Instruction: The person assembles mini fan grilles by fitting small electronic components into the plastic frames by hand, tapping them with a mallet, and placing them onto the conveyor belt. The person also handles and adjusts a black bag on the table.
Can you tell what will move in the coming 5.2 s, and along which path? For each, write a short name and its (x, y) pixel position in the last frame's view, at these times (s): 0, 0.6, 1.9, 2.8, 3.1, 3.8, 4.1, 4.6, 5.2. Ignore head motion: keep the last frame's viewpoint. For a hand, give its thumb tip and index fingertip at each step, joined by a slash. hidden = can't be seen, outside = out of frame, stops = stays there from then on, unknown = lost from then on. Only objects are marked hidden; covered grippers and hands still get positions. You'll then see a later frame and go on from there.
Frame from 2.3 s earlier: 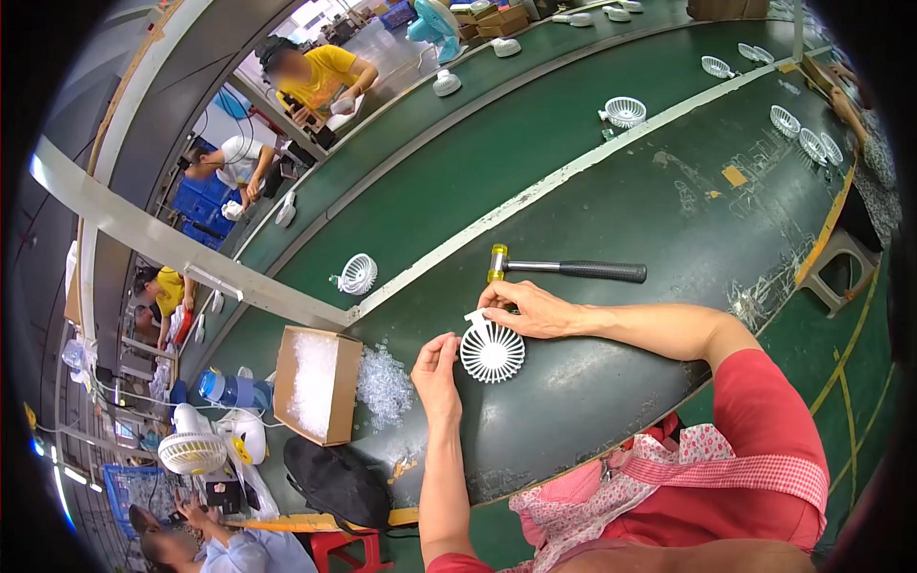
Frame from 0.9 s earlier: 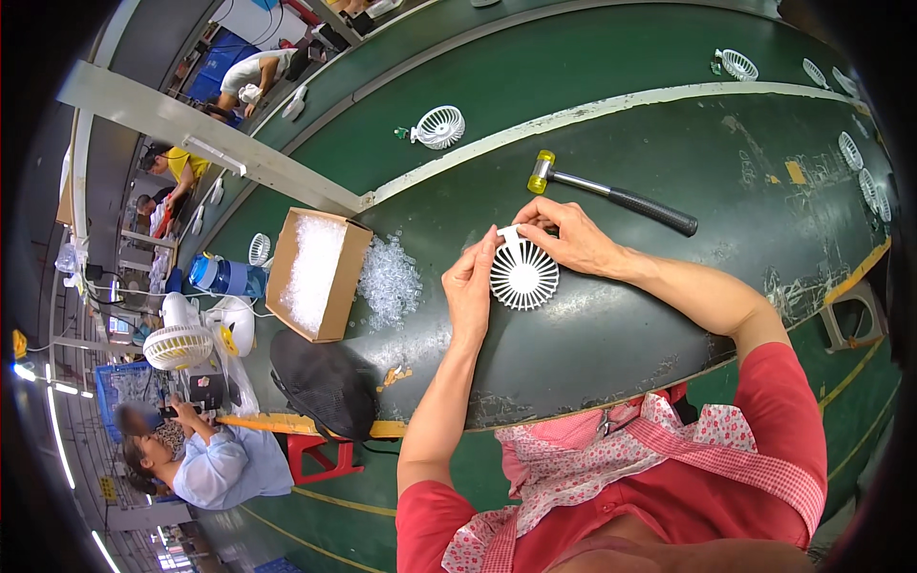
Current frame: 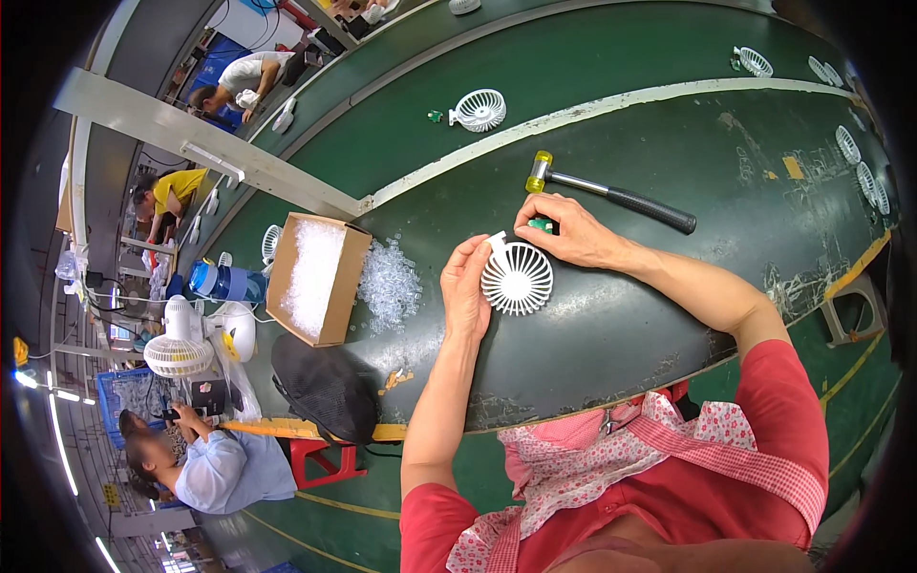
white fan grille with circuit board: (516, 278) (514, 271) (599, 75) stops
white fan grille with circuit board: (480, 109) (480, 109) (485, 223) (454, 238) (455, 238) (482, 236) (504, 260) (514, 245) (516, 242)
left hand: (482, 245)/(485, 236) (466, 239)/(477, 226) (465, 244)/(455, 226) (489, 252)/(491, 237) (488, 253)/(486, 244) (503, 257)/(489, 253) (498, 257)/(485, 246) (529, 265)/(511, 236) (534, 266)/(514, 235)
right hand: (522, 235)/(523, 227) (512, 225)/(510, 222) (539, 216)/(510, 217) (508, 254)/(508, 249) (508, 245)/(505, 239) (515, 244)/(508, 243) (509, 249)/(506, 240) (537, 213)/(528, 202) (595, 191)/(586, 173)

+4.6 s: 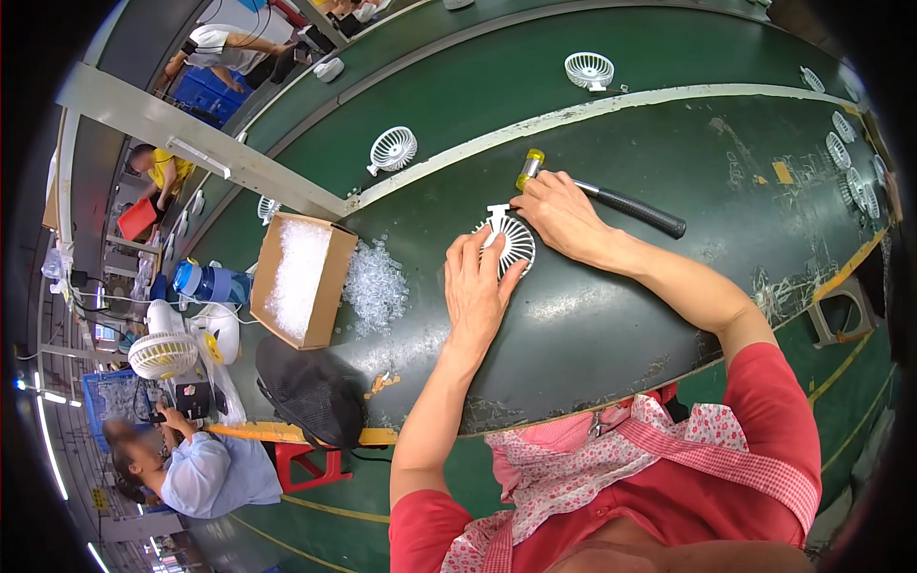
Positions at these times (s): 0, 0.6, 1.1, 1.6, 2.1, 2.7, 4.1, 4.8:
yellow-headed mallet with black grip: (596, 192) (597, 188) (573, 193) (588, 181) stops
left hand: (519, 267)/(502, 238) (524, 268)/(505, 237) (529, 264)/(510, 233) (416, 260)/(413, 256) (409, 264)/(406, 261) (420, 259)/(418, 253) stops
right hand: (528, 215)/(519, 204) (587, 194)/(578, 176) (559, 195)/(551, 186) (528, 211)/(504, 200) (523, 214)/(501, 201) (537, 212)/(517, 201) (528, 219)/(506, 209) (515, 233)/(502, 219)

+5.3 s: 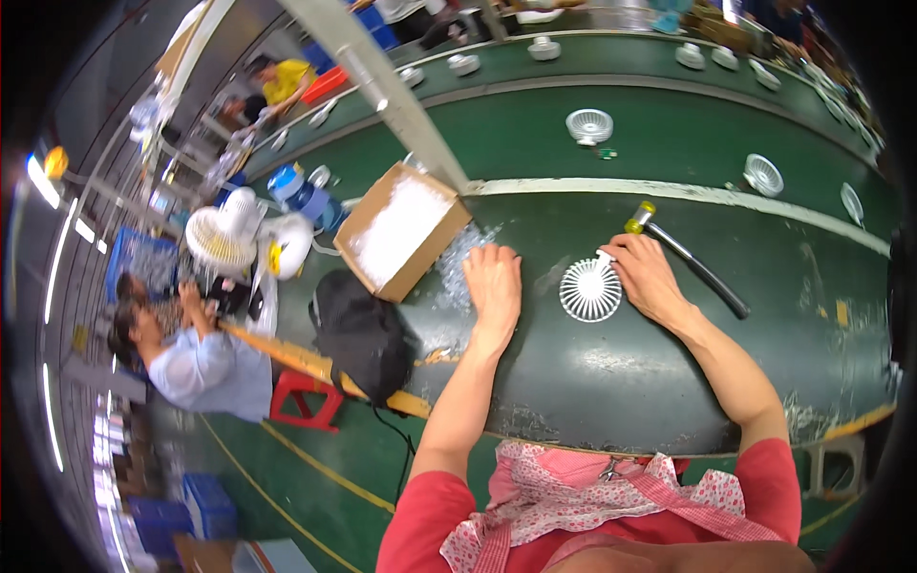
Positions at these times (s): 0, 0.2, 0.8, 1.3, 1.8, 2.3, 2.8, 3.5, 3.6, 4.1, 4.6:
white fan grille with circuit board: (590, 289) (592, 290) (598, 291) (608, 295) (591, 312) (596, 312) (595, 311) (601, 314) (605, 300) (826, 193) (826, 193)
white fan grille with circuit board: (288, 223) (288, 223) (288, 223) (288, 223) (288, 223) (288, 223) (288, 223) (288, 223) (288, 223) (288, 223) (591, 149)
left hand: (515, 261)/(512, 258) (513, 262)/(515, 255) (579, 271)/(578, 262) (569, 261)/(576, 253) (571, 268)/(576, 255) (576, 274)/(580, 265) (571, 271)/(576, 265) (576, 271)/(581, 268) (562, 262)/(576, 256) (567, 258)/(578, 253) (586, 277)/(586, 257)
right hand: (617, 268)/(608, 251) (619, 268)/(608, 251) (623, 264)/(611, 248) (626, 261)/(623, 251) (604, 278)/(600, 267) (606, 276)/(604, 267) (606, 276)/(609, 267) (602, 279)/(605, 272) (611, 269)/(613, 264) (649, 178)/(649, 158) (603, 189)/(603, 170)

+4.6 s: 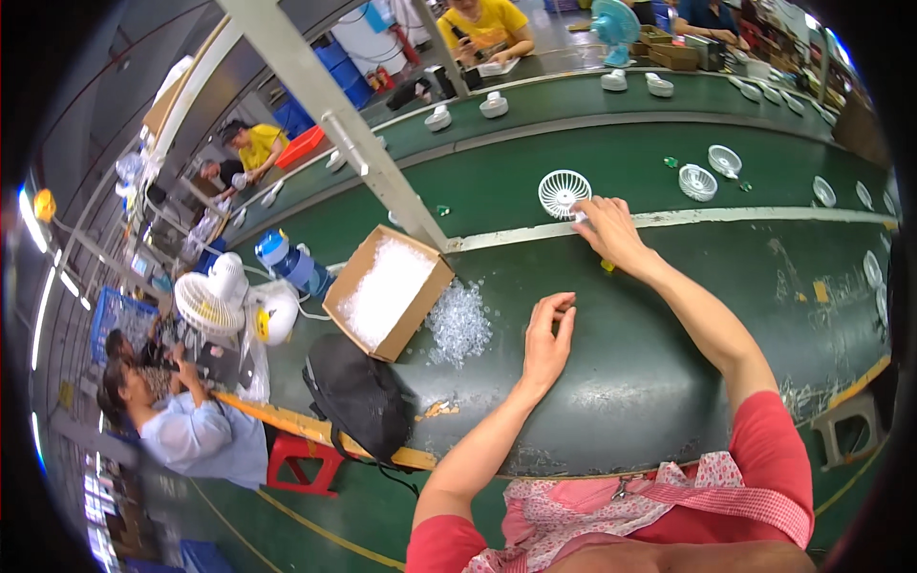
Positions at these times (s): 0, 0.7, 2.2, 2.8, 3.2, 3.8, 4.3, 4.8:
white fan grille with circuit board: (565, 193) (552, 299) (607, 321) (606, 327) (581, 327) (581, 324) (588, 324) (597, 324)
yellow-headed mallet with black grip: (652, 286) (652, 286) (652, 286) (652, 286) (652, 286) (667, 277) (654, 294) (673, 282)
left hand: (571, 314)/(569, 295) (577, 327)/(585, 312) (584, 300)/(572, 291) (610, 340)/(600, 310) (598, 347)/(592, 315) (595, 349)/(592, 316) (602, 348)/(600, 318) (502, 315)/(500, 312)
right hand: (577, 228)/(575, 210) (592, 328)/(582, 294) (613, 281)/(613, 287) (616, 293)/(618, 291) (610, 297)/(611, 285) (646, 275)/(643, 257) (645, 298)/(634, 279) (608, 295)/(599, 283)

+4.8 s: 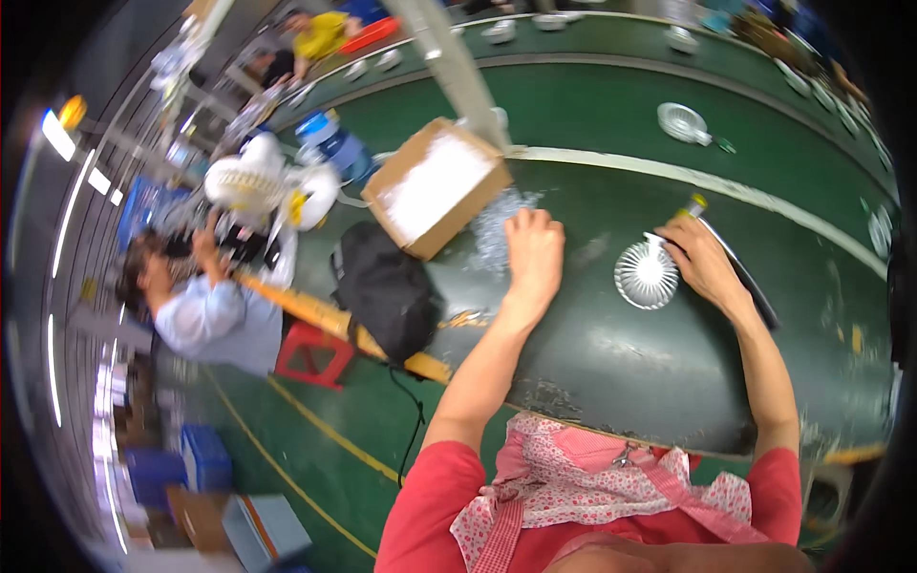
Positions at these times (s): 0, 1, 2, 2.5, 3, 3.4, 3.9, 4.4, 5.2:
white fan grille with circuit board: (646, 275) (649, 277) (659, 275) (655, 282) (663, 282) (668, 288) (658, 287) (656, 286) (693, 131)
white fan grille with circuit board: (412, 130) (412, 130) (412, 130) (412, 130) (412, 130) (412, 130) (412, 130) (412, 130) (705, 150)
left hand: (557, 237)/(555, 233) (565, 240)/(565, 237) (607, 246)/(611, 242) (604, 234)/(609, 229) (615, 242)/(621, 232) (620, 249)/(624, 241) (611, 241)/(617, 239) (611, 239)/(618, 233) (609, 233)/(616, 226)
right hand: (669, 248)/(662, 233) (671, 245)/(670, 237) (659, 249)/(659, 240) (647, 256)/(643, 243) (646, 253)/(646, 242) (647, 259)/(646, 249) (650, 256)/(651, 247) (641, 252)/(638, 254) (721, 171)/(720, 165)

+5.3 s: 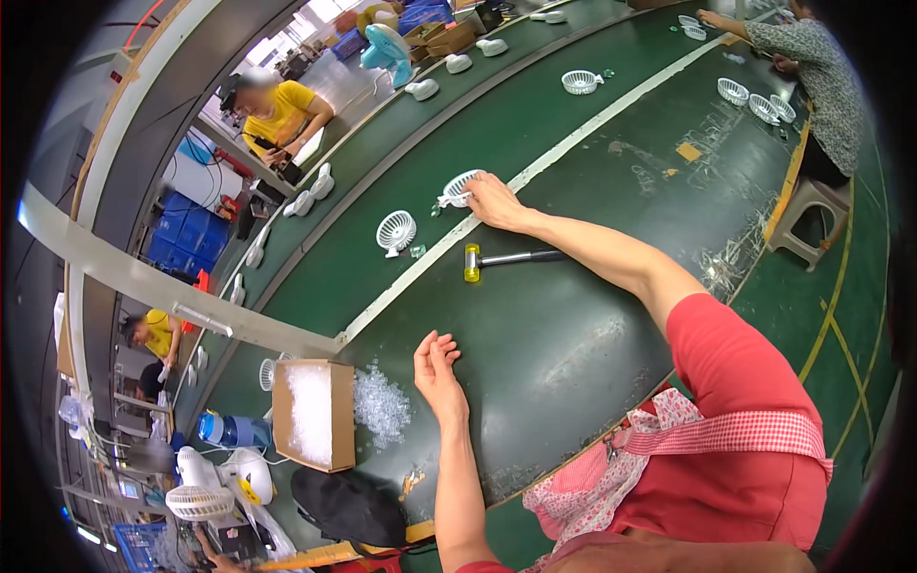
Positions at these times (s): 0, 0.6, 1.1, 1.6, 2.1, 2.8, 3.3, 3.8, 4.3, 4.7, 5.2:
white fan grille with circuit board: (463, 188) (406, 341) (403, 357) (404, 350) (407, 347) (409, 341) (405, 342) (405, 343) (402, 349) stops
left hand: (435, 342)/(436, 331) (464, 340)/(461, 327) (474, 338)/(465, 320) (471, 341)/(462, 325) stops
right hand: (471, 198)/(467, 193) (485, 300)/(452, 302) (415, 546)/(390, 572) (422, 492)/(439, 531) (379, 500)/(407, 548) (400, 527)/(435, 563) (377, 533)/(411, 547) (361, 530)/(394, 535) (406, 567)/outside (391, 556)/outside (378, 424)/(361, 524)

